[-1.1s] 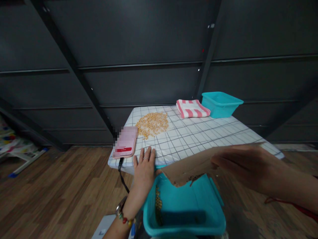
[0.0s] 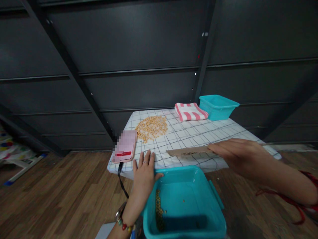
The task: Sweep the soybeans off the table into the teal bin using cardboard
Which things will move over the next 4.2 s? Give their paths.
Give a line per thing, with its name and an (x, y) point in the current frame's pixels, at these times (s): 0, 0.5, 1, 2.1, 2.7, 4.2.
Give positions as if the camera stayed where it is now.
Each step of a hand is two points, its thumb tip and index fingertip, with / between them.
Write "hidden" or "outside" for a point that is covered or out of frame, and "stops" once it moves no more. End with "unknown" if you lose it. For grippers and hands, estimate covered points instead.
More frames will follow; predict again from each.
brown cardboard piece: (204, 151) (206, 151) (210, 169) (162, 127) (166, 122) (172, 131)
pile of soybeans: (152, 127) (152, 127) (152, 127) (149, 124) (145, 125) (149, 125)
right hand: (224, 149)/(211, 153) (224, 151)/(212, 155) (240, 173)/(221, 176) (167, 126)/(163, 129) (174, 120)/(167, 124) (186, 124)/(177, 128)

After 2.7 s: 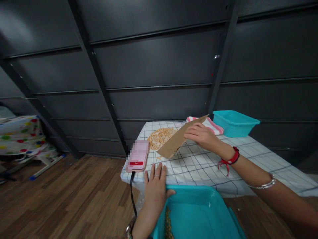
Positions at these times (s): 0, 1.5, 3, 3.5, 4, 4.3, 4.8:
brown cardboard piece: (181, 137) (187, 145) (205, 153) (203, 153) (201, 154) stops
right hand: (190, 135)/(182, 139) (201, 140)/(191, 143) (226, 151)/(209, 151) (226, 152)/(210, 152) (223, 151)/(207, 151) (218, 150)/(204, 152) (217, 150)/(203, 152)

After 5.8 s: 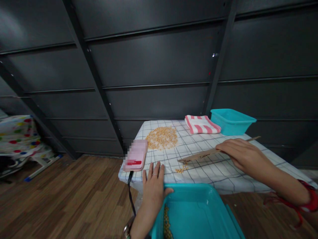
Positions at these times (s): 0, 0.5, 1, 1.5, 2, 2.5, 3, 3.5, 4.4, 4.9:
brown cardboard piece: (211, 153) (209, 167) (218, 184) (196, 135) (180, 128) (180, 132) (180, 134) (182, 135) (186, 139) (191, 141)
right hand: (234, 152)/(216, 151) (232, 163)/(216, 169) (246, 174)/(231, 182) (208, 135)/(197, 134) (190, 128)/(182, 127) (190, 130)/(182, 130) (192, 131)/(185, 132) (193, 132)/(185, 133) (194, 134)/(188, 136) (200, 136)/(194, 138)

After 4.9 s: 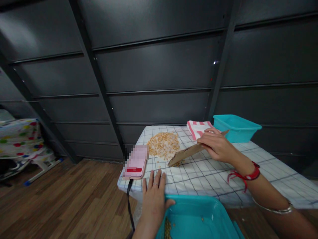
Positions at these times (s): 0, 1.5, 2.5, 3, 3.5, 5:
brown cardboard piece: (194, 149) (202, 157) (210, 162) (223, 165) (216, 171) (226, 205)
right hand: (203, 144)/(197, 145) (217, 152)/(208, 154) (229, 158)/(219, 161) (243, 163)/(228, 161) (237, 171)/(223, 171) (262, 215)/(240, 213)

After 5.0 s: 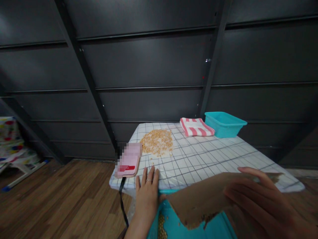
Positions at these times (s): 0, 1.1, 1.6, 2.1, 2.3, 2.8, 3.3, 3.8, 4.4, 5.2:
brown cardboard piece: (214, 195) (182, 134) (179, 140) (179, 144) (180, 143) (195, 160) (192, 164) (187, 157) (185, 144) (175, 141)
left hand: (154, 192)/(158, 170) (163, 192)/(158, 170) stops
right hand: (244, 201)/(226, 201) (194, 135)/(185, 134) (189, 139)/(182, 139) (190, 141)/(183, 143) (193, 141)/(186, 142) (210, 162)/(199, 163) (210, 164)/(196, 166) (202, 158)/(190, 159) (199, 143)/(189, 144) (187, 137)/(178, 139)

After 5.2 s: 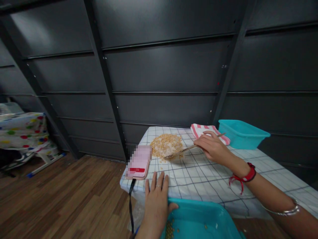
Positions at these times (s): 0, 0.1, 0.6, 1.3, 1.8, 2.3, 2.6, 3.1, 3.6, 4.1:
brown cardboard piece: (190, 148) (190, 148) (194, 154) (199, 161) (205, 167) (209, 171) (206, 168) (212, 175) (214, 174) (217, 179)
right hand: (203, 145)/(193, 146) (204, 144)/(194, 145) (208, 150)/(198, 151) (215, 158)/(204, 159) (225, 164)/(211, 166) (229, 167)/(216, 169) (224, 166)/(211, 167) (233, 172)/(220, 176) (237, 173)/(222, 175) (239, 176)/(225, 180)

